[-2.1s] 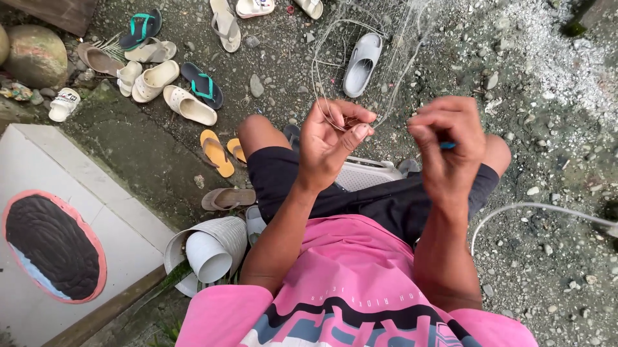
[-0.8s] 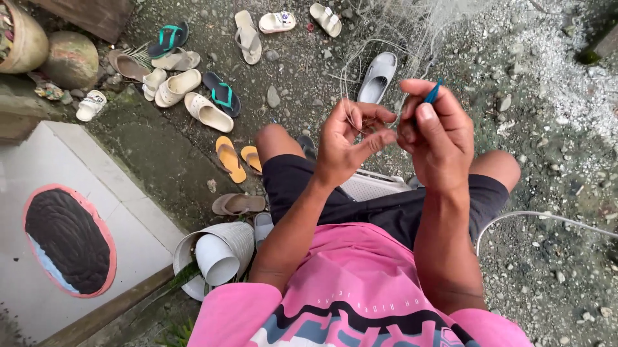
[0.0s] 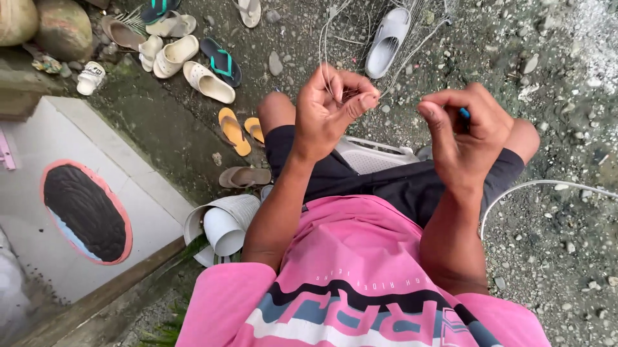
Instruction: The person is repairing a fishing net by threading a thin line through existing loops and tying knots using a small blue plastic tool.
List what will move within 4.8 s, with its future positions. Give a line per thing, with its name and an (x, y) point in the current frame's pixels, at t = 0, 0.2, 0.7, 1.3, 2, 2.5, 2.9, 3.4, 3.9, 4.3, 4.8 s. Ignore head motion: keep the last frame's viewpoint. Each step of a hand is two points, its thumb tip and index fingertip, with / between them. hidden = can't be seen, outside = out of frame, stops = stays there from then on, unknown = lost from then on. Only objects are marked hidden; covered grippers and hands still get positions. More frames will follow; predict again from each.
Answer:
small blue plastic netting needle: (464, 114) (477, 112) (424, 123) (440, 115) (416, 108) (417, 99) (412, 91) (412, 90) (395, 96) (340, 207) (404, 105)
translucent fishing net with white edge line: (362, 63) (361, 54) (376, 59) (365, 46) (355, 43) (352, 40) (350, 17) (349, 47) (364, 62) (381, 53) (386, 54)
left hand: (371, 99)/(338, 100) (369, 99)/(338, 96) (376, 95)/(343, 99) (358, 96)/(333, 99) (363, 97)/(335, 100) (363, 82)/(339, 89) (360, 72)/(337, 79) (363, 93)/(334, 97) (370, 110)/(340, 110) (381, 104)/(351, 108) (386, 103)/(356, 109)
right hand: (424, 98)/(427, 101) (441, 95)/(443, 99) (389, 96)/(389, 92) (395, 84)/(395, 88) (371, 86)/(373, 88) (372, 80)/(375, 81) (373, 71)/(376, 75) (401, 88)/(407, 74) (398, 93)/(400, 93) (333, 239)/(316, 239) (402, 107)/(417, 68)

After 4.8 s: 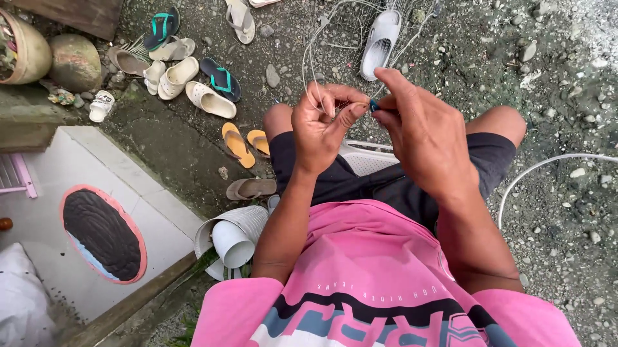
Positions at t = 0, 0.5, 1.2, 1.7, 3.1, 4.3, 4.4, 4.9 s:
small blue plastic netting needle: (377, 107) (374, 117) (369, 106) (425, 115) (372, 110) (414, 99) (390, 100) (401, 118)
translucent fishing net with white edge line: (352, 60) (348, 67) (348, 65) (344, 69) (347, 71) (351, 68) (352, 67) (347, 84)
left hand: (358, 106)/(332, 115) (358, 108)/(328, 118) (354, 104)/(330, 114) (353, 108)/(328, 118) (338, 101)/(327, 124) (352, 98)/(343, 119) (352, 103)/(341, 121) (338, 108)/(340, 119)
right hand: (376, 109)/(382, 70) (379, 113)/(374, 81) (370, 100)/(368, 75) (397, 129)/(418, 87) (368, 105)/(374, 108) (374, 104)/(387, 58) (365, 94)/(365, 62) (381, 114)/(378, 113)

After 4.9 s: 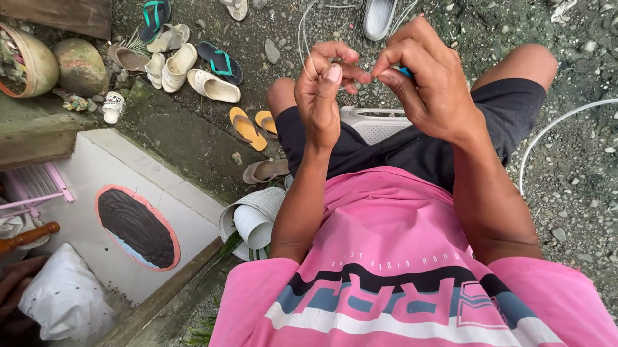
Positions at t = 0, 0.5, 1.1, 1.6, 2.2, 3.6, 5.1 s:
small blue plastic netting needle: (406, 71) (433, 79) (410, 139) (389, 68) (357, 92) (420, 65) (440, 127)
translucent fishing net with white edge line: (340, 40) (334, 49) (337, 53) (354, 50) (372, 36) (358, 50) (355, 56)
left hand: (334, 70)/(338, 83) (340, 78)/(331, 91) (338, 78)/(334, 88) (353, 93)/(344, 86) (362, 99)/(351, 90) (363, 83)/(345, 90) (348, 98)/(334, 93)
right hand: (381, 69)/(379, 70) (395, 71)/(412, 29) (380, 132)/(366, 113) (385, 64)/(396, 63) (367, 91)/(359, 77) (424, 61)/(408, 58) (389, 120)/(368, 113)

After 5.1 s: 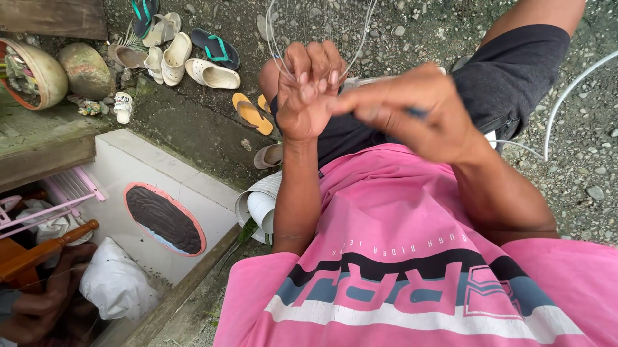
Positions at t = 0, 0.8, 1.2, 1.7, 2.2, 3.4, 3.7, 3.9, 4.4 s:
small blue plastic netting needle: (416, 113) (435, 39) (452, 68) (416, 37) (361, 55) (349, 212) (353, 81) (343, 78) (362, 61)
translucent fishing net with white edge line: (317, 40) (323, 32) (317, 29) (336, 27) (309, 38) (312, 37) (304, 44) (308, 44) (313, 48)
left hand: (314, 90)/(302, 84) (326, 54)/(312, 68) (310, 47)/(298, 61) (351, 72)/(323, 74) (308, 66)/(311, 81) (313, 57)/(315, 81) (308, 64)/(320, 84) (313, 62)/(329, 74) (315, 63)/(320, 83)
right hand: (360, 110)/(336, 104) (377, 37)/(350, 34) (398, 71)/(375, 71) (357, 30)/(332, 41) (367, 36)/(354, 38) (321, 226)/(323, 225) (343, 79)/(342, 72) (336, 76)/(324, 61) (366, 54)/(363, 36)

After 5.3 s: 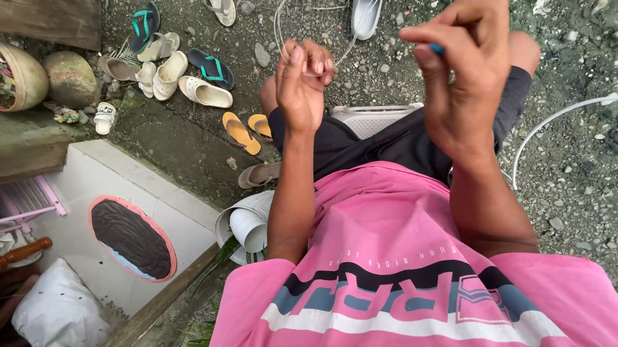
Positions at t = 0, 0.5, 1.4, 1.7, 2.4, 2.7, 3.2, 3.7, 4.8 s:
small blue plastic netting needle: (436, 48) (358, 43) (322, 75) (337, 64) (373, 36) (398, 67) (406, 110) (342, 54) (355, 39)
translucent fishing net with white edge line: (315, 37) (323, 37) (322, 28) (301, 47) (318, 33) (298, 37) (313, 42) (314, 36) (340, 1)
left hand: (302, 54)/(303, 68) (323, 48)/(330, 48) (316, 76)/(311, 71) (290, 92)/(299, 78) (317, 74)/(313, 71) (288, 58)/(299, 71) (322, 72)/(305, 76) (315, 51)/(316, 79) (330, 44)/(333, 62)
right hand: (425, 43)/(406, 29) (370, 42)/(354, 33) (320, 90)/(331, 50) (370, 90)/(366, 93) (375, 45)/(385, 52) (373, 70)/(378, 44) (368, 115)/(353, 114) (334, 44)/(344, 44) (340, 36)/(338, 27)

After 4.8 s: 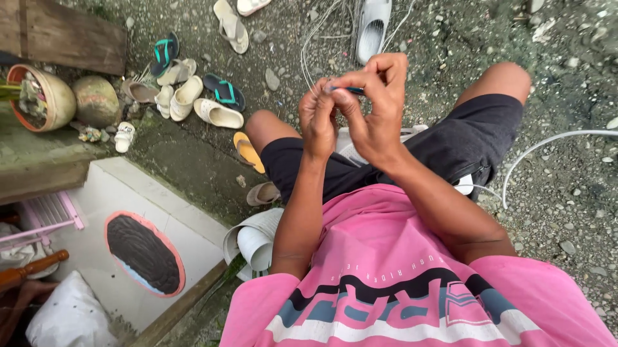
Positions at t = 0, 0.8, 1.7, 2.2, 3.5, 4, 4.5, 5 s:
small blue plastic netting needle: (351, 91) (355, 103) (350, 102) (345, 99) (365, 151) (320, 143) (276, 135) (231, 127)
translucent fishing net with white edge line: (340, 53) (345, 56) (331, 66) (333, 66) (338, 78) (314, 84) (291, 89) (267, 95)
left hand: (331, 89)/(334, 104) (334, 87)/(342, 111) (330, 90)/(339, 113) (331, 89)/(343, 100) (349, 94)/(336, 112) (342, 111)/(296, 86) unknown
right hand: (338, 89)/(337, 79) (358, 103)/(351, 89) (355, 103)/(352, 98) (348, 99)/(347, 95) (351, 151)/(343, 138) unknown

